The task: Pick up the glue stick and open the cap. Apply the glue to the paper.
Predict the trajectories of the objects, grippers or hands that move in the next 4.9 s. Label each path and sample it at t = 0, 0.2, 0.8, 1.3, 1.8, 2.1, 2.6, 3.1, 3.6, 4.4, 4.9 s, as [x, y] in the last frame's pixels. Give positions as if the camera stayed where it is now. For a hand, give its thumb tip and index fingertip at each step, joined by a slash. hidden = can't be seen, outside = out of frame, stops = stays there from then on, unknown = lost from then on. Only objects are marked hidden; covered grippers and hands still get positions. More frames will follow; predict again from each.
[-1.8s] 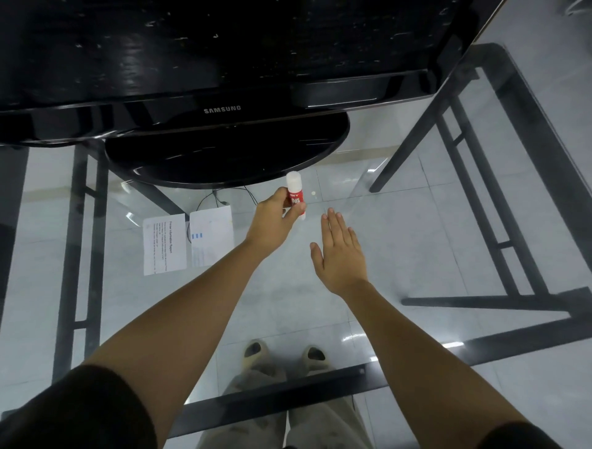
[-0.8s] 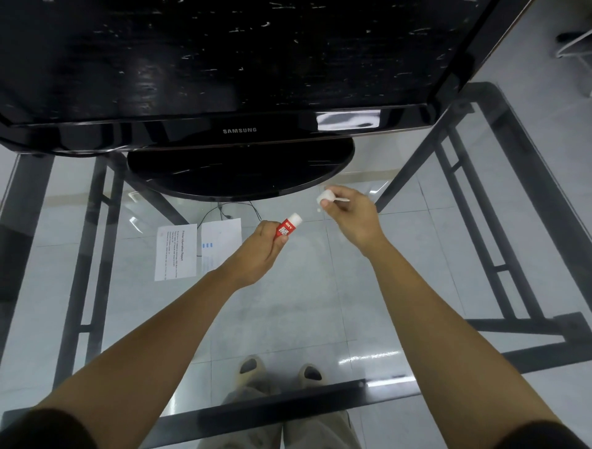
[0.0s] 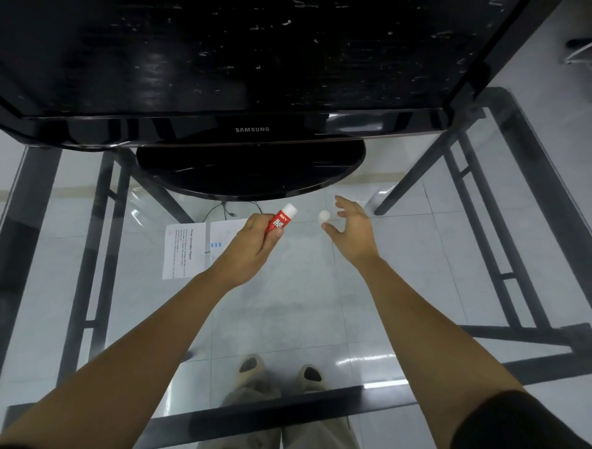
red and white glue stick: [278, 221] [276, 222] [293, 232] [301, 232] [291, 238] [288, 238] [284, 231] [279, 228] [235, 223] [160, 221] [201, 238]
paper slip with blue marks: [225, 240] [225, 240] [225, 240] [225, 240] [225, 240] [225, 240] [225, 240] [225, 240] [225, 240] [227, 244] [264, 260]
left hand: [280, 227]/[278, 220] [281, 228]/[272, 220] [270, 238]/[273, 231] [276, 243]/[281, 250] [274, 257]/[273, 254] [256, 245]/[267, 248] [259, 255]/[262, 248] [265, 260]/[255, 250] [217, 245]/[222, 232] [142, 237]/[148, 231] [185, 251]/[188, 244]
right hand: [324, 223]/[335, 199] [327, 213]/[328, 203] [302, 219]/[296, 222] [302, 220]/[293, 224] [295, 231]/[282, 233] [291, 230]/[280, 232] [286, 223]/[277, 222] [281, 220]/[272, 215] [259, 236]/[272, 203] [229, 265]/[250, 235] [267, 279]/[274, 257]

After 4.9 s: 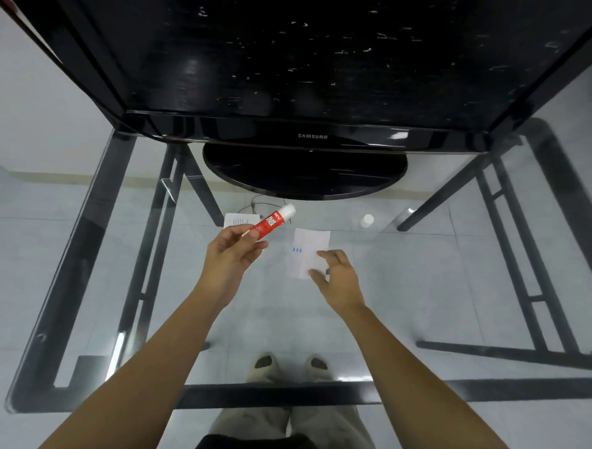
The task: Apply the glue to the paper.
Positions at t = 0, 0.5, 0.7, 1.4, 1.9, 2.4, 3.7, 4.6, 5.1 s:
red and white glue stick: [268, 224] [274, 252] [278, 245] [295, 263] [287, 250] [296, 259] [294, 227] [305, 222] [310, 217]
left hand: [255, 234]/[256, 228] [268, 250]/[266, 244] [287, 249]/[275, 233] [301, 273]/[302, 259] [296, 262]/[289, 249] [303, 273]/[300, 259] [300, 239]/[294, 227] [311, 232]/[302, 220] [317, 230]/[310, 219]

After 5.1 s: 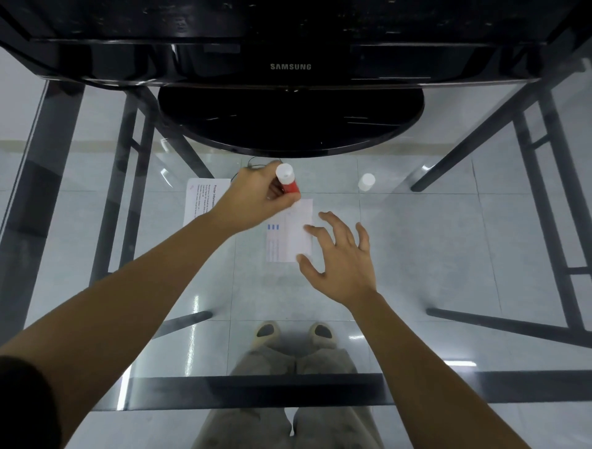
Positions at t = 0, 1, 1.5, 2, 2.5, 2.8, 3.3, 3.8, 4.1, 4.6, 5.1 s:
red and white glue stick: [289, 181] [293, 171] [288, 236] [288, 196] [297, 217] [303, 239] [303, 240] [293, 241] [283, 195] [263, 215] [337, 166]
left hand: [298, 197]/[289, 183] [301, 180]/[290, 166] [296, 253]/[294, 235] [296, 212]/[290, 196] [303, 231]/[300, 216] [308, 254]/[308, 239] [309, 251]/[309, 236] [301, 254]/[297, 240] [291, 208]/[284, 193] [256, 215]/[249, 222] [344, 180]/[338, 162]
right hand: [300, 253]/[309, 225] [300, 252]/[308, 226] [309, 253]/[308, 222] [307, 256]/[309, 214] [307, 258]/[310, 214] [306, 257]/[311, 213] [307, 258]/[311, 214] [307, 258]/[311, 214] [307, 258]/[309, 214] [309, 255]/[308, 220] [350, 226]/[371, 198]

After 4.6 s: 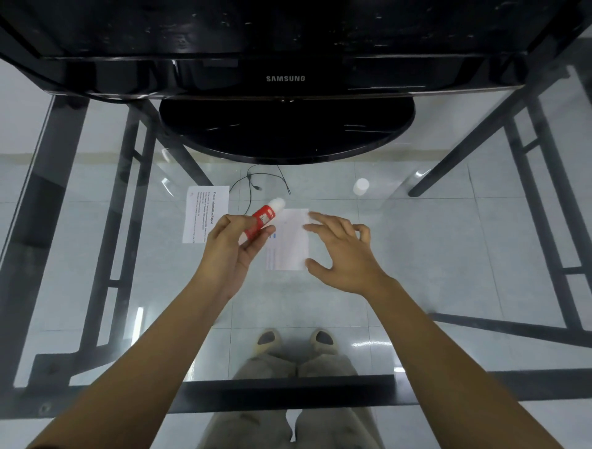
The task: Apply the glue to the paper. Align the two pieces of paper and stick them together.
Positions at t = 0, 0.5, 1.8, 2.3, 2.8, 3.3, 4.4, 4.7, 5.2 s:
red and white glue stick: [261, 219] [332, 172] [343, 170] stops
paper slip with blue marks: [288, 240] [288, 240] [280, 241] [283, 241] [354, 232] [360, 228] [296, 238] [297, 243] [297, 228]
paper slip with black printed paragraph: [205, 213] [205, 213] [198, 221] [207, 247] [270, 243] [285, 221] [285, 221] [285, 221] hidden
left hand: [254, 219]/[247, 226] [339, 185]/[332, 167] [215, 248]/[212, 231] [224, 258]/[223, 242] [282, 257]/[280, 241] [298, 251]/[293, 232] [274, 218]/[280, 218] [277, 223]/[281, 223] [274, 209]/[276, 207]
right hand: [306, 258]/[304, 224] [346, 229]/[365, 201] [281, 262]/[316, 232] [283, 262]/[316, 232] [346, 253]/[347, 254] [348, 249]/[350, 244] [324, 222]/[329, 214] [322, 223]/[319, 222] [320, 212]/[323, 209]

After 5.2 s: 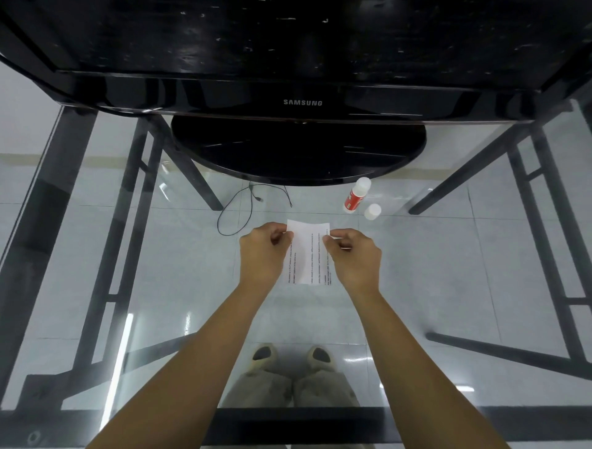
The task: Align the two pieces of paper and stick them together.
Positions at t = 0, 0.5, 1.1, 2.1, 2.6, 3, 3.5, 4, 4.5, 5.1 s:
left hand: [285, 231]/[286, 229] [286, 232]/[284, 229] [287, 230]/[287, 233] [283, 229]/[282, 236] [287, 228]/[281, 233] [287, 230]/[286, 218] [295, 248]/[285, 221] [298, 258]/[293, 225] [290, 270]/[279, 236] [300, 299]/[301, 267]
right hand: [331, 235]/[333, 232] [330, 237]/[331, 238] [333, 235]/[333, 239] [332, 234]/[333, 239] [330, 233]/[333, 239] [320, 246]/[323, 222] [317, 255]/[322, 223] [321, 260]/[323, 227] stops

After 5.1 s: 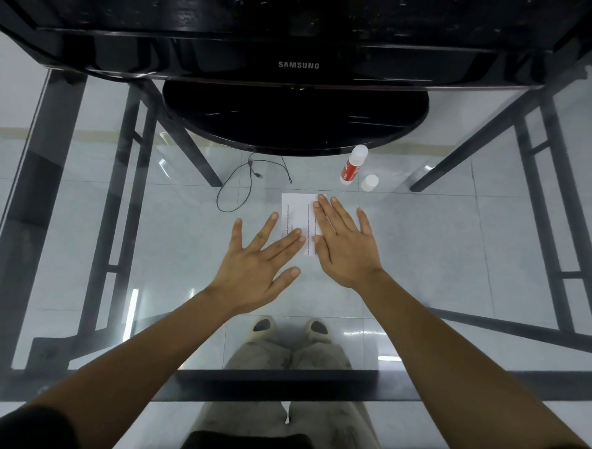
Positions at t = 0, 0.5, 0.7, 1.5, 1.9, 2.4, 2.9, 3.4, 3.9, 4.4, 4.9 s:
left hand: [295, 268]/[297, 238] [293, 269]/[296, 239] [282, 274]/[284, 247] [292, 250]/[286, 211] [289, 232]/[284, 197] [297, 225]/[292, 194] [291, 228]/[290, 197] stops
right hand: [315, 235]/[318, 202] [314, 236]/[318, 204] [313, 237]/[317, 204] [314, 236]/[318, 203] [315, 235]/[318, 203] [315, 235]/[318, 204] [317, 245]/[317, 210] [318, 248]/[312, 214] [305, 239]/[305, 206] [307, 232]/[313, 198] [311, 229]/[325, 196]

